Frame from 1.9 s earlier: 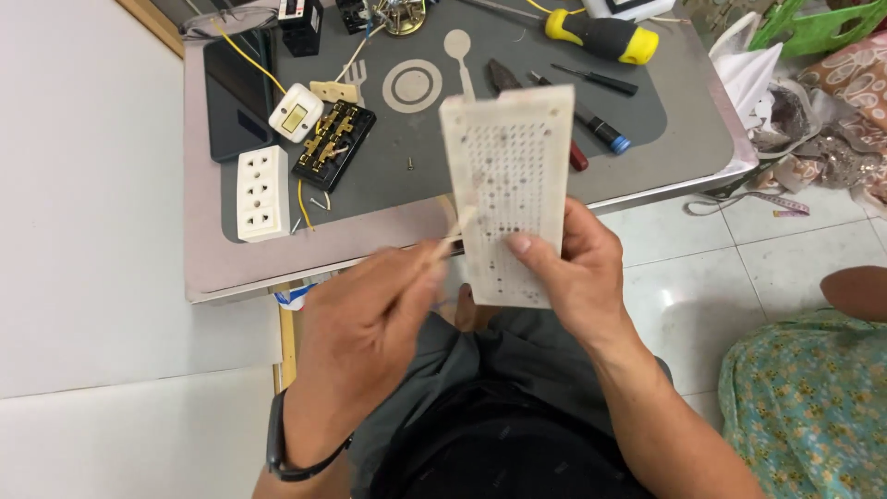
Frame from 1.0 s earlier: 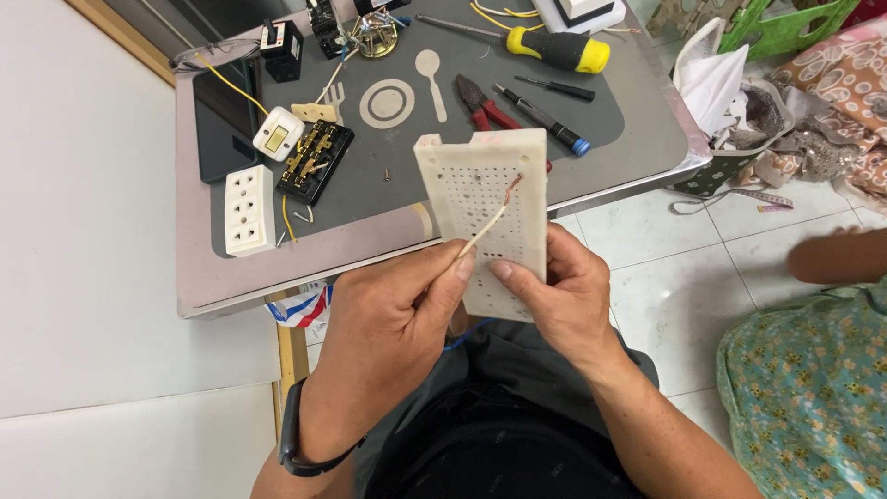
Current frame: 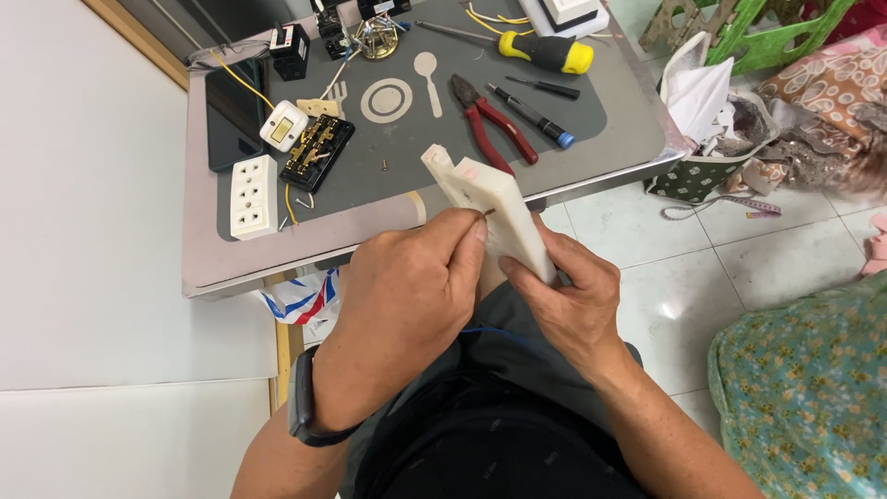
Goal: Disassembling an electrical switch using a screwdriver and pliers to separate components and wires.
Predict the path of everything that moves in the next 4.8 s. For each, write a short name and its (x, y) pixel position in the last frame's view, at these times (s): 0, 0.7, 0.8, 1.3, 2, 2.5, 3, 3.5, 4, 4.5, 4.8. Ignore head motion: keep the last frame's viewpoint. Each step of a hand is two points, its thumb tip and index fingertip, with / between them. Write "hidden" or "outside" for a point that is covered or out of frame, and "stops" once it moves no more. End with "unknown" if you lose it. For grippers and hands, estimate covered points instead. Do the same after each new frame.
white perforated plastic mounting board: (496, 218) (512, 296) (506, 299) (526, 296) (546, 304) (573, 280) (666, 251) (749, 251) (706, 276) (664, 300) (657, 302)
white fuse holder with blue and cream wires: (485, 216) (478, 276) (494, 274) (493, 327) (529, 281) (575, 262) (545, 309) (557, 302) (480, 362) outside outside
left hand: (471, 229)/(473, 234) (504, 275)/(513, 242) (487, 279)/(502, 249) (511, 255)/(493, 289) (534, 293)/(535, 289) (559, 284)/(557, 262) (545, 364)/(550, 361) (614, 361)/(633, 344) (505, 316)/(507, 276) (574, 306)/(594, 299) (557, 296)/(582, 287)
right hand: (507, 269)/(522, 217) (514, 342)/(515, 292) (509, 348)/(511, 295) (525, 335)/(544, 290) (545, 339)/(563, 295) (588, 320)/(590, 270) (688, 303)/(683, 261) (765, 321)/(760, 271) (716, 336)/(717, 287) (676, 360)/(683, 328) (665, 361)/(669, 319)

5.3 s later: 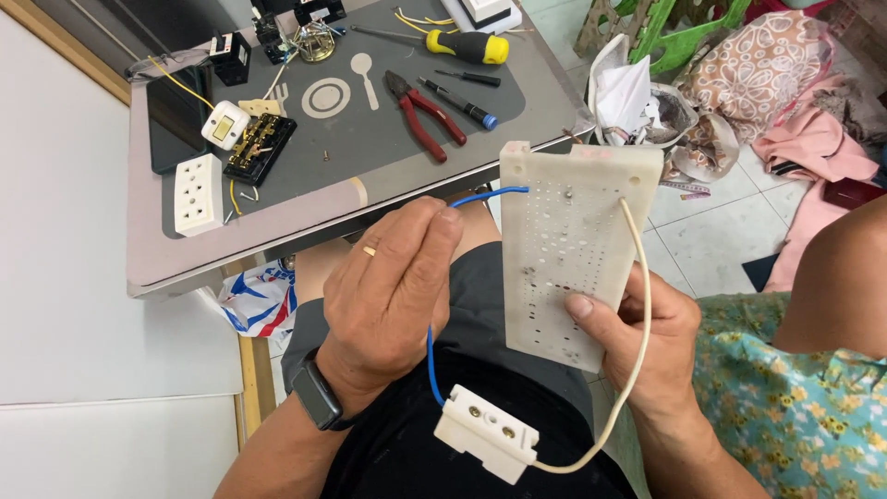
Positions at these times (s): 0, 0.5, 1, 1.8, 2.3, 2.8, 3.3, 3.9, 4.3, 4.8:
white perforated plastic mounting board: (570, 254) (575, 251) (568, 248) (471, 318) (501, 295) (504, 285) (498, 299) (501, 302) (502, 327) (512, 321)
white fuse holder with blue and cream wires: (486, 434) (493, 441) (488, 445) (441, 371) (450, 343) (467, 283) (345, 218) (411, 229) (460, 236) (468, 243)
left hand: (445, 229)/(452, 213) (454, 243)/(463, 223) (450, 238)/(454, 217) (398, 391)/(412, 354) (465, 349)/(477, 334) (459, 271)/(450, 235) (371, 162)/(361, 198) (465, 236)/(445, 252) (537, 238)/(503, 197) (528, 256)/(520, 183)
right hand: (578, 308)/(584, 281) (578, 306)/(585, 276) (566, 305)/(579, 266) (503, 355)/(498, 327) (514, 318)/(508, 292) (513, 321)/(512, 285) (507, 331)/(507, 285) (517, 332)/(510, 290) (525, 345)/(511, 303) (528, 347)/(510, 305)

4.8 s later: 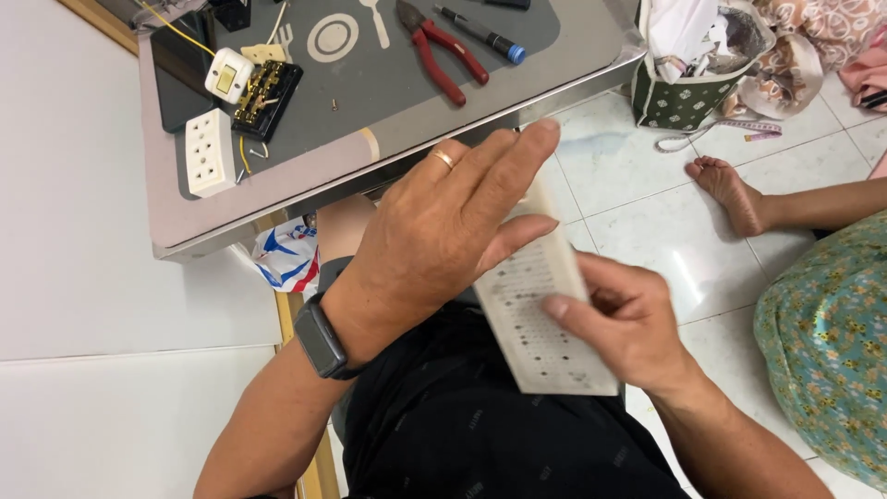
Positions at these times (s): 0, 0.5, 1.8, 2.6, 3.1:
white perforated plastic mounting board: (538, 284) (524, 276) (515, 285) (504, 287) (494, 281)
white fuse holder with blue and cream wires: (485, 197) (495, 203) (468, 237) (485, 237) (462, 228)
left hand: (556, 211)/(545, 123) (509, 207)/(508, 107) (497, 246)/(492, 203) (499, 261)/(483, 216) (471, 248)/(457, 204)
right hand: (555, 311)/(536, 267) (545, 306)/(532, 260) (543, 314)/(526, 264) (543, 316)/(519, 270) (530, 306)/(506, 266)

